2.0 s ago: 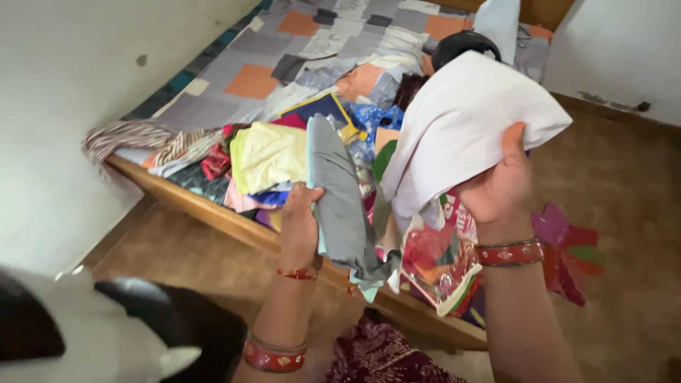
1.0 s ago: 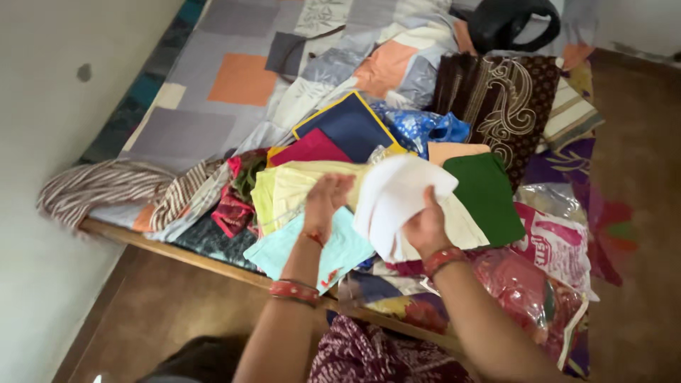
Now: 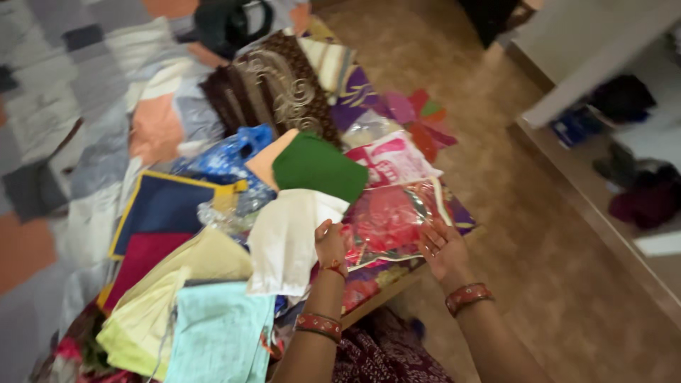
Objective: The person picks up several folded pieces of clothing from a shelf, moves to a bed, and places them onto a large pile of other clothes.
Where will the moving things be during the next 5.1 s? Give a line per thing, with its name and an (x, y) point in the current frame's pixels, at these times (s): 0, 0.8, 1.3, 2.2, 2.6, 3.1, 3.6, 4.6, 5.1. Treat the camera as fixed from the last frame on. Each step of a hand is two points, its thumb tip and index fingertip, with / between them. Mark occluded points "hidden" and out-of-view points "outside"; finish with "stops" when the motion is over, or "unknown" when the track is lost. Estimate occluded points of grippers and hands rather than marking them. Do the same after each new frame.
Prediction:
left hand: (340, 227)/(333, 220) (541, 244)/(529, 233) outside outside outside outside outside outside outside
right hand: (445, 227)/(436, 222) (649, 297)/(629, 282) outside outside outside outside outside outside outside

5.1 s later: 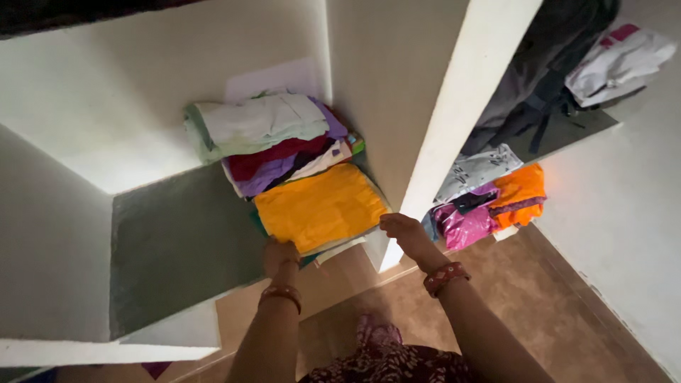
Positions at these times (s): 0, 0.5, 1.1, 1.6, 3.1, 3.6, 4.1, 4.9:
folded orange-yellow cloth: (321, 206) (359, 200) (414, 226) (440, 230) (253, 358) outside outside hidden
folded beige cloth: hidden (316, 225) (316, 225) (328, 212) outside outside hidden hidden
left hand: (288, 243)/(279, 240) (354, 223)/(352, 220) (327, 239)/(328, 241) (299, 233)/(298, 238) outside outside unknown
right hand: (388, 225)/(382, 221) (367, 216)/(372, 202) (436, 218)/(424, 216) (470, 225)/(459, 212) (254, 363)/(234, 367) outside outside unknown

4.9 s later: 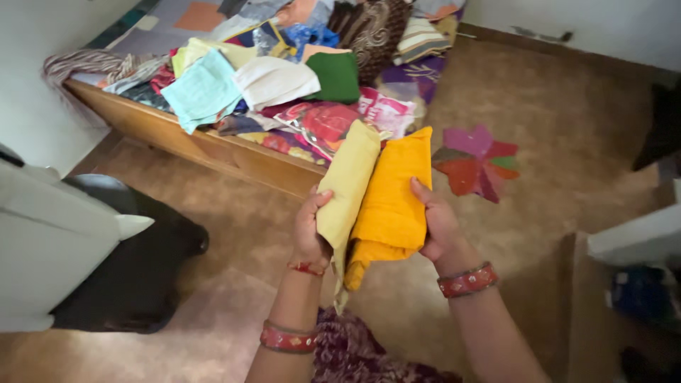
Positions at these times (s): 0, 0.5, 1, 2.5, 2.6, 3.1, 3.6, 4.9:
folded orange-yellow cloth: (396, 200) (319, 121) (293, 38) (273, 64) (273, 64) (273, 64) (273, 64) hidden
folded beige cloth: (348, 191) (288, 109) (272, 50) (244, 42) (244, 42) (244, 42) (244, 42) hidden
left hand: (325, 194)/(336, 175) (282, 126)/(281, 106) (243, 44)/(258, 42) (247, 77)/(228, 71) (249, 81)/(235, 77) (289, 92)/(291, 91) (322, 121)/(326, 120) (460, 329)/(513, 329)
right hand: (414, 181)/(390, 174) (319, 106)/(312, 105) (279, 64)/(281, 56) (318, 93)/(325, 92) (317, 97)/(325, 97) (329, 129)/(338, 130) (339, 173)/(354, 180) outside

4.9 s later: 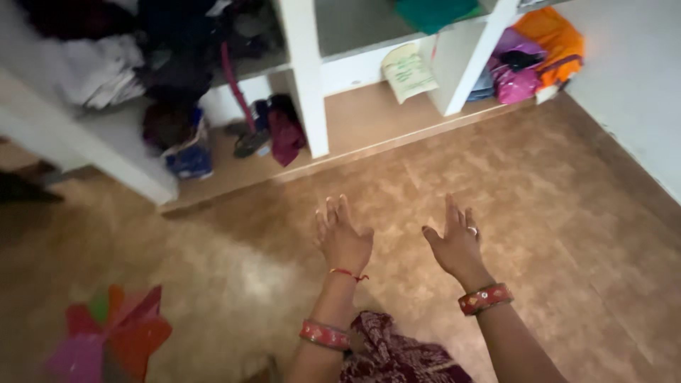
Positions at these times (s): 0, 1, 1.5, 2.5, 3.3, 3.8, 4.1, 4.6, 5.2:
folded teal cloth: (434, 13) (434, 13) (434, 13) (434, 13) (450, 7) outside outside (453, 41) (381, 99)
folded bright green cloth: hidden outside outside outside (504, 0) outside outside outside (374, 124)
left hand: (370, 229)/(343, 195) (459, 91)/(445, 67) (466, 48)/(455, 34) (426, 56)/(418, 54) (426, 35)/(410, 40) outside outside (424, 42)/(412, 36) (346, 177)/(337, 162)
right hand: (423, 231)/(447, 195) (483, 76)/(497, 62) (500, 21)/(512, 12) (523, 17)/(531, 16) (520, 21)/(518, 19) outside/(510, 3) outside/(487, 9) (455, 30)/(436, 46) (376, 68)/(354, 85)

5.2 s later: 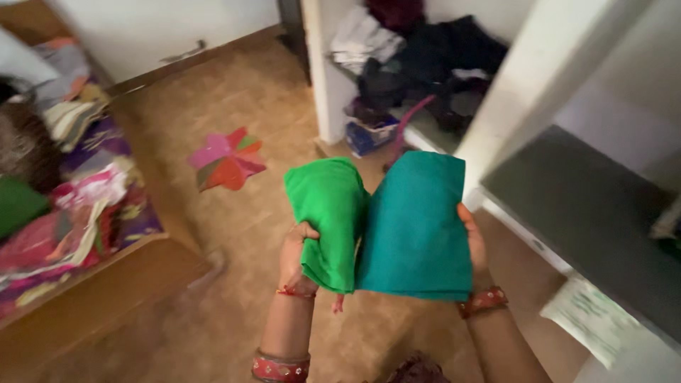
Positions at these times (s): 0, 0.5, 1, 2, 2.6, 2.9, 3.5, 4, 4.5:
folded teal cloth: (417, 226) (230, 165) (166, 147) outside outside outside outside stops
folded bright green cloth: (330, 218) (191, 147) (214, 180) outside outside outside outside stops
left hand: (315, 232)/(333, 219) (224, 174)/(229, 160) (149, 159)/(146, 153) outside outside outside outside outside (38, 201)/(53, 193)
right hand: (462, 206)/(432, 196) (267, 151)/(241, 166) (219, 134)/(234, 149) outside outside outside outside (13, 190)/(28, 185) (101, 195)/(123, 191)

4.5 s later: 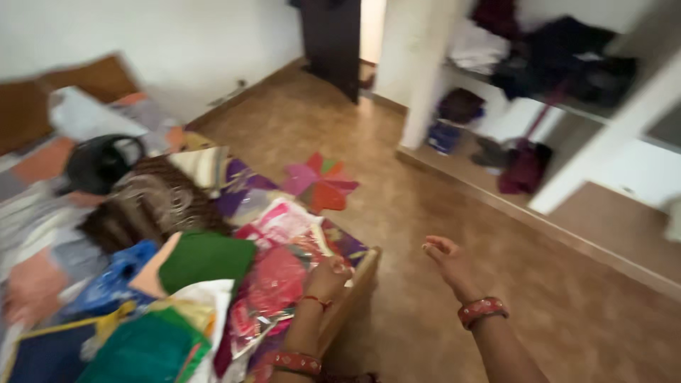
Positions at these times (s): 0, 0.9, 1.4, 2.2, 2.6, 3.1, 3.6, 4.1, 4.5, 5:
left hand: (350, 273)/(339, 263) (561, 217)/(560, 196) (638, 184)/(631, 171) outside outside outside outside outside outside outside
right hand: (426, 247)/(428, 240) (646, 247)/(643, 248) outside outside outside outside outside outside outside outside

